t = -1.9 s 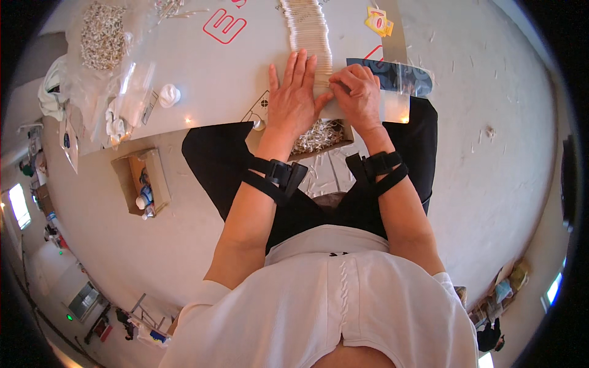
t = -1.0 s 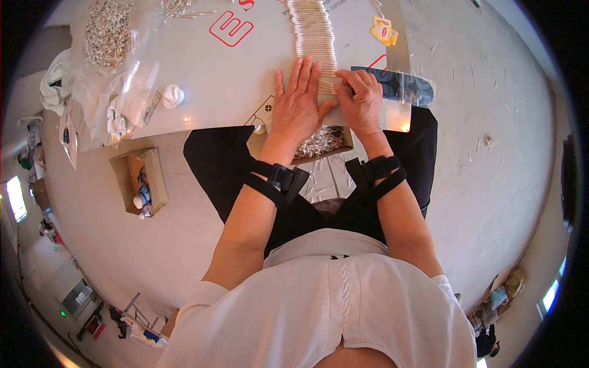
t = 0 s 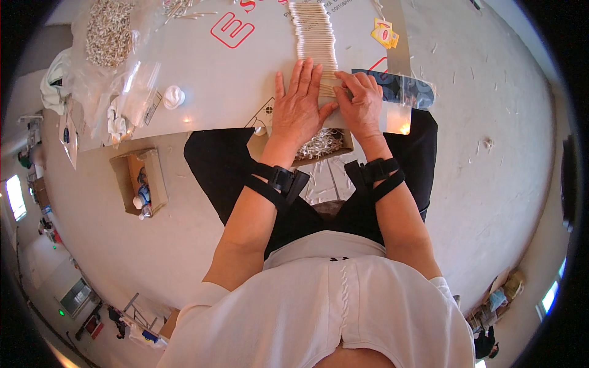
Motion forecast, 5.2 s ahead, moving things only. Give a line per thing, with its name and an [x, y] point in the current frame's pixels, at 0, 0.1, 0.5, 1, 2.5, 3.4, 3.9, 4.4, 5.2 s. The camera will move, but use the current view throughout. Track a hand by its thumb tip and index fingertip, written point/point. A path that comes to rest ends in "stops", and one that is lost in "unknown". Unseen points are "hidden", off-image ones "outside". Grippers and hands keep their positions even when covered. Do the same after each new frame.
bunch of cotton swabs: [320, 81] [321, 80] [321, 81] [322, 81] [310, 82] [368, 83] stops
right hand: [338, 90]/[338, 76] [338, 90]/[338, 76] [338, 84]/[337, 70] [337, 81]/[337, 74] [321, 99]/[315, 73] [375, 99]/[372, 75] [410, 72]/[399, 57] [396, 73]/[395, 57] [377, 100]/[388, 68]

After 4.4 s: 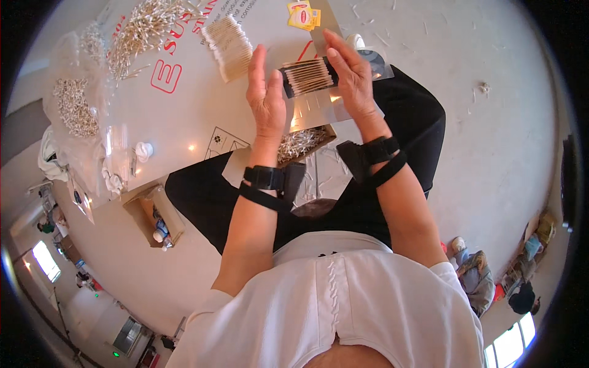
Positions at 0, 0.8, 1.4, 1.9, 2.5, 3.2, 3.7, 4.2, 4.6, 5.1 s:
bunch of cotton swabs: [308, 76] [310, 74] [311, 76] [317, 74] [325, 70] [327, 70] [327, 71] [325, 72] [328, 69] [332, 66]
left hand: [275, 71]/[261, 48] [314, 95]/[293, 61] [315, 94]/[295, 61] [316, 91]/[302, 60] [321, 87]/[310, 57] unknown
right hand: [327, 53]/[324, 35] [323, 88]/[320, 50] [327, 92]/[336, 57] [343, 69]/[349, 69] stops

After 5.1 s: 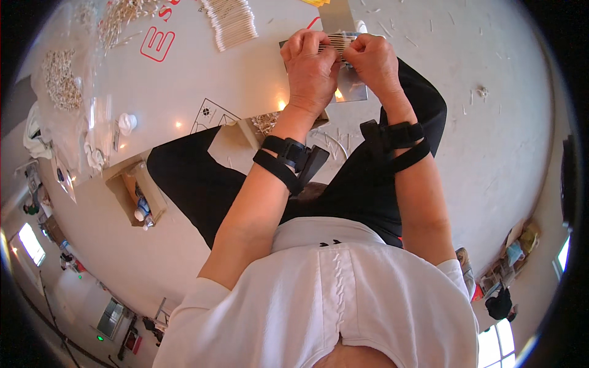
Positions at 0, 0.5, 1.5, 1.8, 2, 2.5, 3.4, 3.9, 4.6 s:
clear plastic bag: [385, 40] [385, 40] [385, 40] [372, 48] [384, 48] [389, 48] [381, 44] [382, 44] [386, 47]
left hand: [338, 63]/[336, 56] [323, 45]/[310, 28] [318, 44]/[303, 22] [318, 41]/[304, 19] [317, 39]/[305, 18] [318, 38]/[308, 19] [318, 37]/[311, 20] [320, 34]/[308, 17] [352, 75]/[331, 33]
right hand: [345, 51]/[351, 53] [342, 51]/[350, 55] [348, 48]/[356, 50] [382, 48]/[373, 48] [369, 37]/[362, 37] [360, 36]/[353, 34] [372, 37]/[368, 40] [358, 36]/[360, 36] [359, 41]/[363, 39]

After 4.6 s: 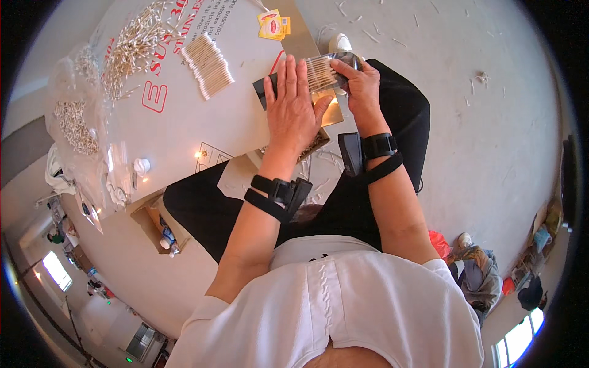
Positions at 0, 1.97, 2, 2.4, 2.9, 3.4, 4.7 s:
left hand: [330, 97]/[301, 60] [280, 69]/[268, 50] [283, 69]/[269, 50] [288, 67]/[272, 49] [334, 101]/[305, 62] unknown

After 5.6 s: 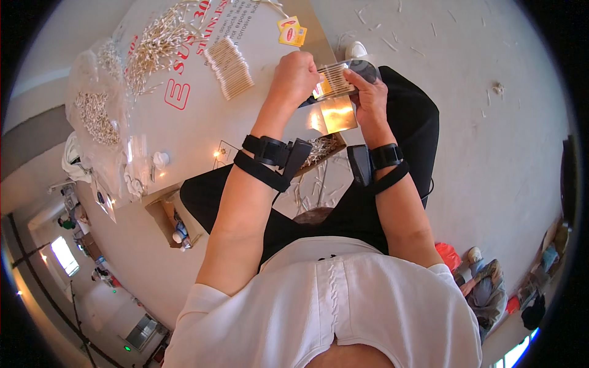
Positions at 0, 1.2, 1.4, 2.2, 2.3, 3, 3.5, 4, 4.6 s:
left hand: [322, 78]/[312, 76] [341, 116]/[303, 82] [344, 116]/[304, 82] [305, 105]/[280, 81] [276, 107]/[249, 87] [267, 92]/[232, 66] [275, 88]/[239, 66] [266, 100]/[225, 84] [259, 101]/[221, 85]
right hand: [345, 71]/[349, 67] [349, 70]/[350, 69] [348, 70]/[350, 69] [393, 66]/[394, 66] [390, 62]/[393, 61] [273, 69]/[276, 68] [278, 70]/[280, 69] [274, 85]/[275, 76] [263, 83]/[269, 61]

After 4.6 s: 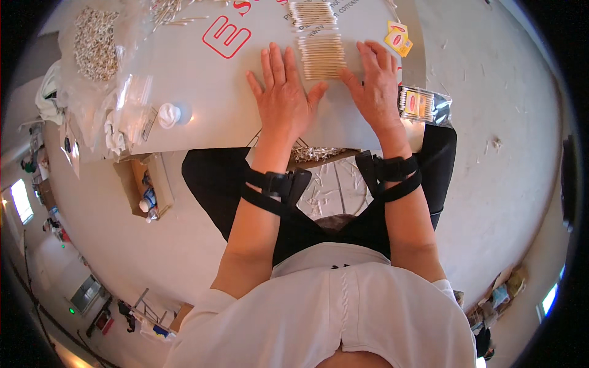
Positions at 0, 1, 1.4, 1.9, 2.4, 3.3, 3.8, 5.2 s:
left hand: [324, 85]/[286, 50] [323, 94]/[301, 54] [331, 100]/[314, 58] [336, 102]/[319, 58] [340, 95]/[320, 51] stops
right hand: [342, 70]/[356, 51] [332, 94]/[360, 53] [351, 91]/[366, 64] [354, 83]/[358, 74] [350, 76]/[351, 72] [349, 74]/[348, 68] [348, 69]/[347, 61] [345, 62]/[345, 55]

